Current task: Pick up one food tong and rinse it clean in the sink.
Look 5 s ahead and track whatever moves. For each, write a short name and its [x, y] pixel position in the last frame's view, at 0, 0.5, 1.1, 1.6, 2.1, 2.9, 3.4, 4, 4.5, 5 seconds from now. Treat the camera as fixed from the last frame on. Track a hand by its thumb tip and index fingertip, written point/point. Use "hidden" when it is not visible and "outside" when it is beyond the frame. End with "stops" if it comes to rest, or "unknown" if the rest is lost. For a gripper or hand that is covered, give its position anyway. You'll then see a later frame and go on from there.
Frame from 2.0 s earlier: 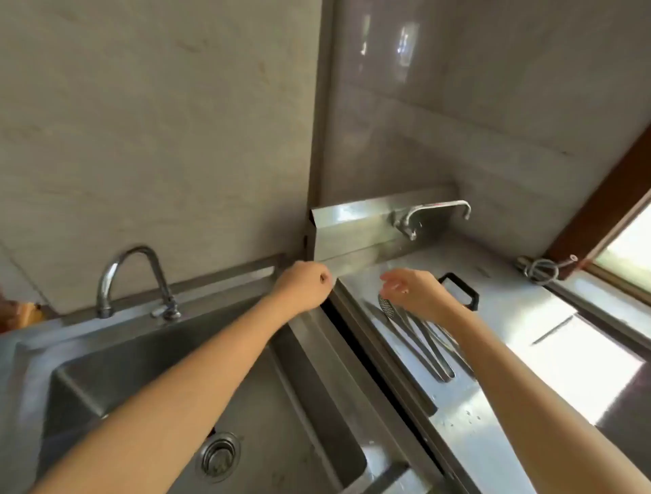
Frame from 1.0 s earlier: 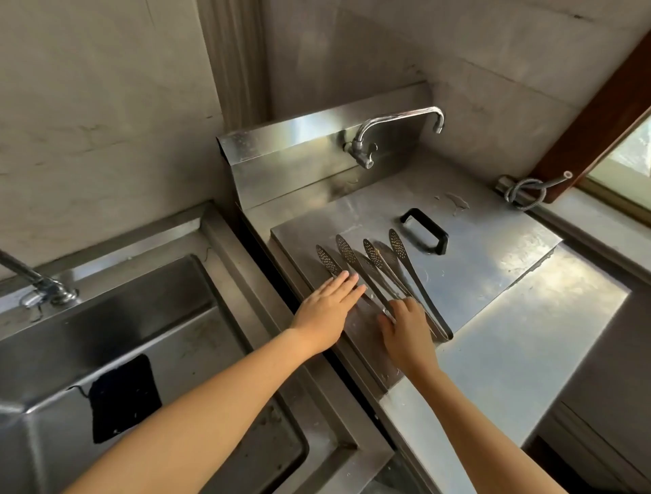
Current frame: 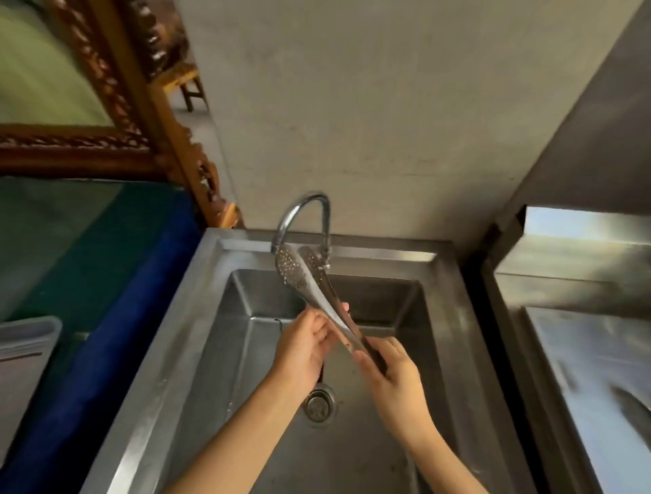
perforated steel food tongs: [332, 310] [273, 338] [275, 327] [279, 326] [280, 329] [281, 331] [282, 330] stops
left hand: [319, 304]/[339, 303] [269, 326]/[272, 321] [277, 311]/[282, 308] [281, 314]/[284, 307] [283, 319]/[286, 310] [284, 319]/[289, 315] [285, 320]/[288, 314] [290, 313]/[292, 307] [287, 314]/[291, 310] [287, 317]/[291, 314]
right hand: [356, 351]/[352, 347] [278, 374]/[276, 381] [312, 262]/[308, 275] [311, 257]/[310, 267] [313, 261]/[310, 264] [314, 264]/[310, 262] [318, 255]/[311, 273] [303, 265]/[314, 252] [316, 264]/[311, 246] [311, 264]/[310, 250]

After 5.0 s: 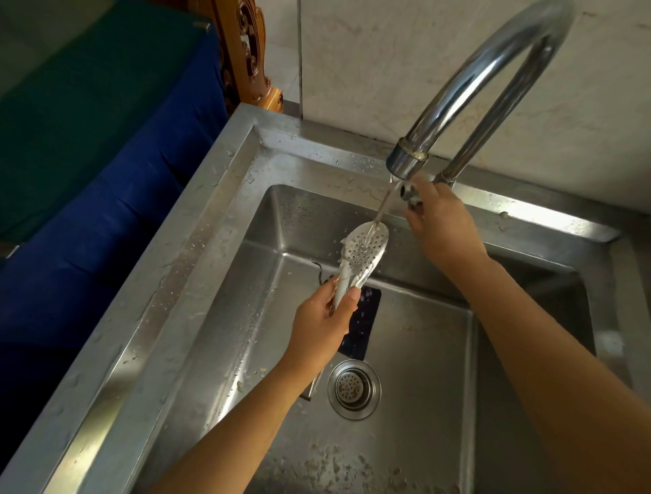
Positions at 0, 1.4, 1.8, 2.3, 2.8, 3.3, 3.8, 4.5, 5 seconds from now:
perforated steel food tongs: [341, 298] [323, 294] [333, 294] [339, 285] [347, 292] [329, 284] [326, 289] [324, 276] [391, 246]
left hand: [355, 290]/[358, 283] [350, 264]/[355, 261] [350, 259]/[359, 267] [374, 241]/[364, 246] [387, 208]/[395, 226] [334, 165]/[333, 233] [314, 153]/[310, 228] [322, 146]/[325, 208] [333, 168]/[378, 177]
right hand: [410, 204]/[412, 178] [362, 209]/[358, 224] [373, 193]/[385, 239] [432, 196]/[416, 194] [395, 223]/[383, 217] [343, 237]/[369, 208] [356, 202]/[365, 212] [374, 196]/[357, 207] [357, 219]/[385, 174]

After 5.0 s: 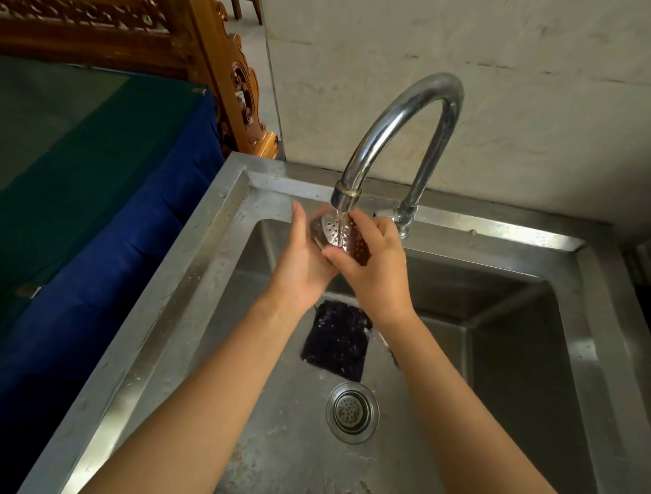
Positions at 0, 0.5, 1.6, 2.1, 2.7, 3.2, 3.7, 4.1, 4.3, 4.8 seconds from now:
perforated steel food tongs: [358, 267] [353, 270] [340, 240] [360, 269] [370, 276] [355, 289] [354, 295] [316, 261] [284, 219] [295, 205]
left hand: [301, 204]/[344, 208] [324, 193]/[336, 196] [336, 201]/[353, 222] [353, 191]/[383, 221] [366, 203]/[385, 195] [352, 211]/[344, 227] [339, 214]/[347, 240] [277, 185]/[324, 219] [227, 135]/[279, 150] [259, 184]/[312, 186]
right hand: [325, 245]/[348, 205] [354, 291]/[352, 307] [338, 281]/[338, 300] [359, 305]/[351, 337] [366, 320]/[359, 355] [357, 333]/[353, 367] [357, 345]/[354, 378] [343, 296]/[326, 329] [337, 276]/[315, 271] [319, 261]/[325, 302]

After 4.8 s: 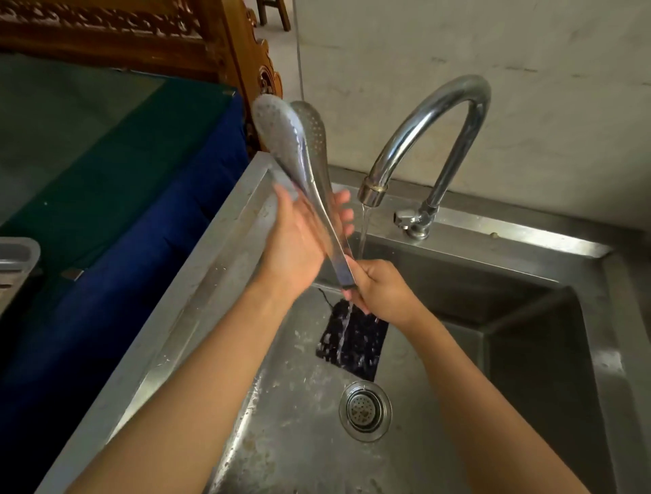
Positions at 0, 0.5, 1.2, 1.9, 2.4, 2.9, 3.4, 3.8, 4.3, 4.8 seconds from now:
perforated steel food tongs: [320, 201] [327, 196] [364, 245] [437, 293] [352, 267] [327, 282] [395, 274] [373, 282] [370, 284] [371, 315]
left hand: [288, 179]/[336, 183] [368, 225]/[367, 222] [357, 221]/[357, 213] [373, 226]/[385, 222] [290, 270]/[293, 272] [293, 316]/[308, 321] [358, 224]/[361, 223] [365, 205]/[371, 228] [376, 215]/[387, 221] [356, 297]/[361, 282]
right hand: [340, 256]/[346, 296] [382, 236]/[357, 250] [406, 285]/[391, 307] [493, 337]/[492, 345] [428, 236]/[418, 255] [351, 230]/[346, 224] [435, 328]/[429, 316] [379, 336]/[385, 327] [367, 337]/[379, 350] [391, 351]/[401, 365]

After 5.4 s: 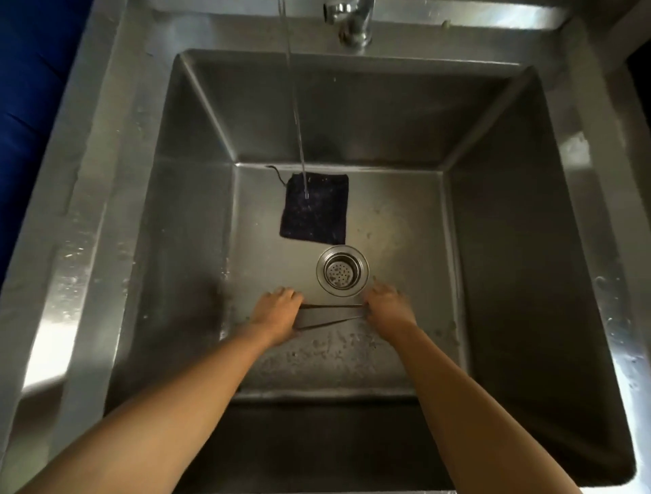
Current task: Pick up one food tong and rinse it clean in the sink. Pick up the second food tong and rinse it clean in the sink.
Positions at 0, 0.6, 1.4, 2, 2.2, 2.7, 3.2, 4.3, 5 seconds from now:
perforated steel food tongs: hidden hidden outside outside outside outside [385, 55] [239, 85] [231, 73]
left hand: [301, 330]/[301, 299] [336, 284]/[328, 274] outside outside outside outside [354, 23]/[369, 17] [251, 55]/[270, 72] [214, 26]/[238, 40]
right hand: [372, 305]/[366, 294] [396, 283]/[399, 269] outside outside outside outside [360, 124]/[354, 113] [262, 12]/[255, 5] outside

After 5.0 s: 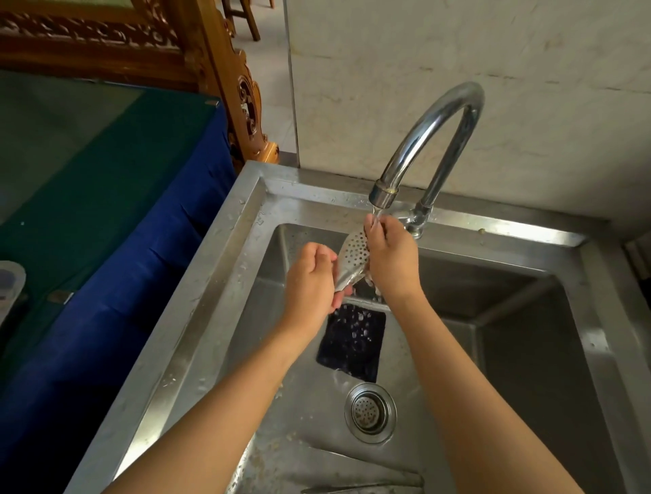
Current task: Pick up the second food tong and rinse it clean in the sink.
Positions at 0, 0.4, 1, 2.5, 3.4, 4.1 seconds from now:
perforated steel food tongs: [332, 295] [343, 283] [358, 284] [345, 282] [360, 292] [341, 293]
left hand: [320, 247]/[336, 261] [368, 262]/[360, 245] [371, 248]/[368, 251] [370, 236]/[369, 254] [363, 239]/[374, 233] [343, 233]/[361, 250]
right hand: [365, 215]/[366, 232] [381, 213]/[376, 244] [384, 240]/[382, 236] [386, 208]/[367, 247] [381, 226]/[380, 247] [346, 224]/[355, 231]

